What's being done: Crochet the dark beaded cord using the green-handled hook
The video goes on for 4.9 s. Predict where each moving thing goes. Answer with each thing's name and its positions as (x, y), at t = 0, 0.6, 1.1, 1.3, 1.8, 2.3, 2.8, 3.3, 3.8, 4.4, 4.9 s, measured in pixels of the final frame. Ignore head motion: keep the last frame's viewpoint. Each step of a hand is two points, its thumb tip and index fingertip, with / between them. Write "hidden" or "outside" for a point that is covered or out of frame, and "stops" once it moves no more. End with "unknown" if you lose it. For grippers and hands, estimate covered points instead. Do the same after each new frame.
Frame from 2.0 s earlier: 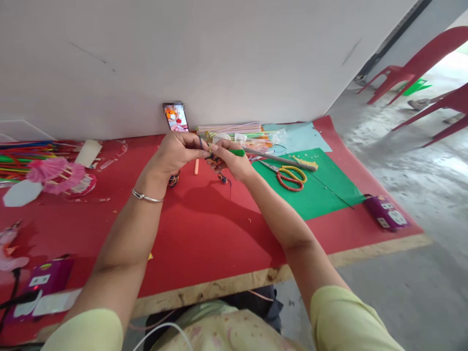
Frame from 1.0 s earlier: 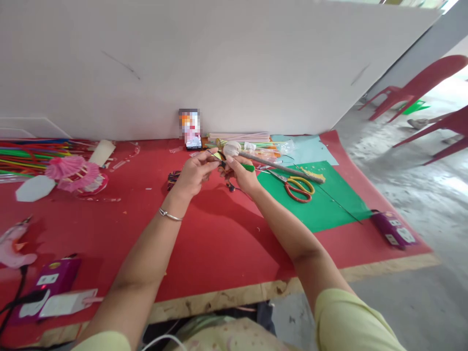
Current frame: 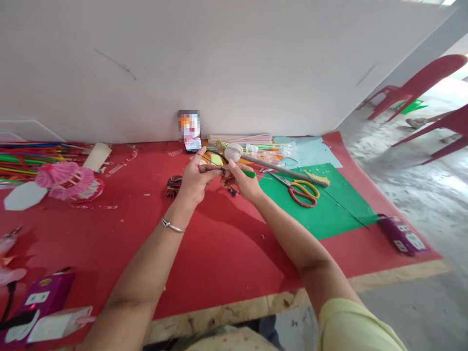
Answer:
green-handled crochet hook: (246, 173) (244, 174) (240, 173) (245, 172) (245, 170) (239, 172) (236, 171) (236, 170) (236, 170) (241, 172) (255, 172)
left hand: (226, 171)/(207, 145) (223, 171)/(209, 145) (220, 173)/(212, 150) (221, 172)/(211, 147) (221, 174)/(208, 144) (219, 178)/(214, 148) (218, 176)/(215, 149) (221, 177)/(219, 148) (223, 176)/(220, 153) (221, 180)/(220, 160) (220, 179)/(219, 161)
right hand: (229, 161)/(226, 176) (222, 170)/(226, 170) (221, 178)/(226, 169) (227, 165)/(227, 171) (232, 161)/(230, 173) (230, 162)/(232, 175) (230, 157)/(230, 169) (231, 158)/(232, 170) (231, 157)/(224, 164) (233, 160)/(233, 171) (237, 171)/(231, 181)

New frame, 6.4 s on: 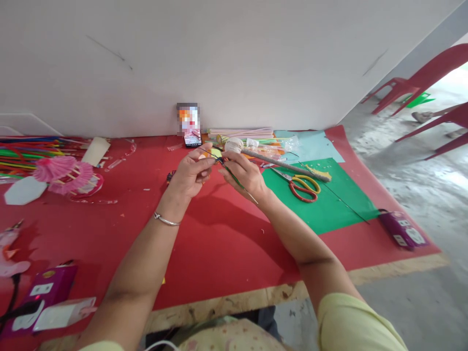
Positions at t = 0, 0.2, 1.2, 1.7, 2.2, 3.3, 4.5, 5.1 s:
green-handled crochet hook: (235, 179) (236, 177) (245, 171) (244, 173) (241, 173) (234, 165) stops
dark beaded cord: (221, 163) (219, 165) (222, 177) (223, 173) (218, 164) (217, 182) stops
left hand: (218, 162)/(214, 148) (215, 166)/(213, 151) (210, 168)/(211, 154) (214, 165)/(209, 149) (219, 167)/(212, 139) (223, 159)/(201, 137) (217, 161)/(200, 135) (222, 159)/(197, 134)
right hand: (223, 173)/(219, 167) (220, 180)/(216, 170) (227, 166)/(217, 175) (227, 163)/(219, 171) (229, 168)/(220, 170) (240, 144)/(226, 165) (241, 146)/(222, 168) (240, 150)/(222, 167)

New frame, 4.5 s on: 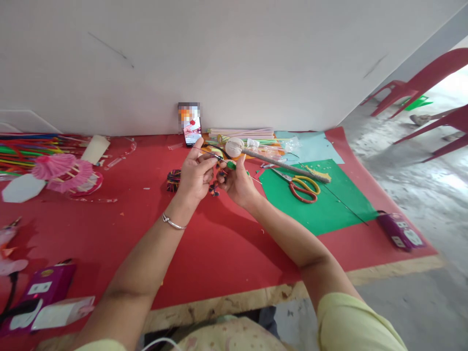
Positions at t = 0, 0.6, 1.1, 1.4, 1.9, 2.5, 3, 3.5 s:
green-handled crochet hook: (232, 166) (233, 167) (233, 164) (234, 166) (240, 172) (235, 170) (233, 167) (243, 170)
left hand: (219, 161)/(201, 134) (223, 159)/(199, 134) (222, 163)/(202, 133) (222, 163)/(206, 137) (222, 166)/(207, 136) (222, 159)/(202, 140) (220, 158)/(208, 143) (218, 161)/(205, 139)
right hand: (242, 146)/(223, 168) (241, 150)/(223, 167) (238, 145)/(225, 168) (236, 149)/(223, 170) (224, 161)/(220, 173) (232, 157)/(223, 168) (235, 158)/(221, 168) (227, 158)/(218, 168)

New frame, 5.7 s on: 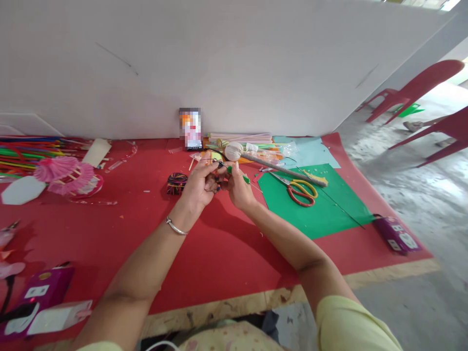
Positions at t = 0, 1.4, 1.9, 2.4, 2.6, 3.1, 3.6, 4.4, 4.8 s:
green-handled crochet hook: (233, 173) (245, 169) (245, 169) (246, 169) (246, 168) (247, 168) (246, 169) (247, 173) (248, 173)
dark beaded cord: (219, 178) (216, 184) (215, 185) (215, 185) (215, 185) (214, 185) (213, 187) (210, 189) (209, 189)
left hand: (222, 163)/(214, 153) (220, 164)/(218, 155) (218, 165)/(218, 155) (217, 167)/(217, 156) (217, 167)/(217, 155) (217, 168)/(218, 154) (216, 169)/(217, 155) stops
right hand: (235, 163)/(220, 170) (234, 162)/(222, 166) (234, 162)/(222, 166) (234, 161)/(223, 166) (235, 161)/(223, 166) (236, 162)/(224, 167) (234, 172)/(223, 169) (232, 180)/(225, 172) (232, 181)/(225, 172)

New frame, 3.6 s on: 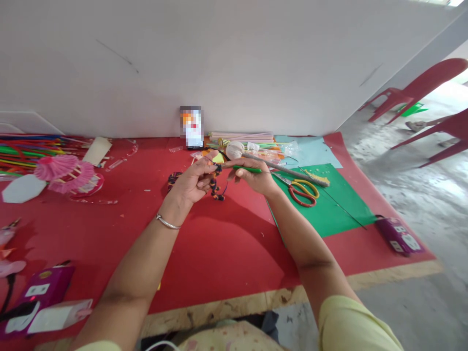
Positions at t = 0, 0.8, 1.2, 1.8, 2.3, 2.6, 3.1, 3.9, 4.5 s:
green-handled crochet hook: (247, 169) (249, 172) (249, 172) (248, 174) (249, 175) (249, 175) (242, 170) (243, 167) (228, 152)
dark beaded cord: (214, 186) (211, 188) (210, 189) (210, 190) (209, 190) (208, 190) (216, 183) (218, 181) (229, 175)
left hand: (217, 168)/(218, 155) (218, 171)/(218, 154) (218, 171)/(218, 153) (221, 175)/(220, 154) (220, 177)/(220, 155) (218, 177)/(220, 155) (223, 172)/(219, 153) (224, 164)/(220, 164) (214, 153)/(203, 161)
right hand: (235, 172)/(224, 168) (234, 180)/(226, 171) (234, 180)/(226, 172) (233, 183)/(226, 173) (234, 184)/(226, 175) (234, 184)/(227, 177) (231, 165)/(220, 173) (222, 171)/(219, 166) (228, 182)/(242, 191)

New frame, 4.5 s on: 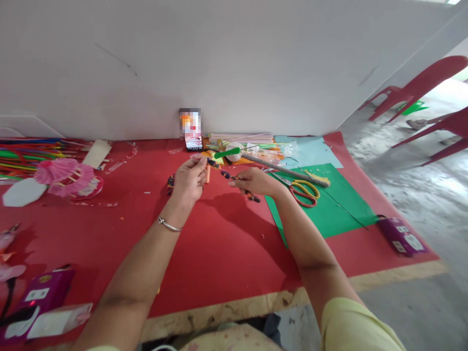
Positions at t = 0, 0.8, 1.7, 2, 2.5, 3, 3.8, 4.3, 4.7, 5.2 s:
green-handled crochet hook: (227, 153) (237, 169) (235, 161) (232, 161) (237, 164) (238, 168) (237, 163) (227, 152) (226, 152) (233, 159)
dark beaded cord: (228, 176) (227, 178) (227, 179) (234, 172) (222, 177) (229, 181) (224, 184) (227, 171) (228, 164) (221, 186)
left hand: (213, 155)/(202, 163) (228, 167)/(223, 168) (218, 159)/(212, 164) (218, 160)/(211, 166) (221, 162)/(214, 167) (226, 168)/(223, 169) (220, 162)/(213, 165) (212, 157)/(201, 163) (212, 157)/(203, 164) (218, 161)/(210, 166)
right hand: (227, 183)/(242, 193) (233, 157)/(231, 174) (225, 175)/(230, 188) (245, 177)/(250, 186) (226, 163)/(226, 167) (232, 156)/(232, 172) (221, 175)/(220, 176) (222, 172)/(225, 177) (244, 164)/(236, 157) (232, 175)/(227, 162)

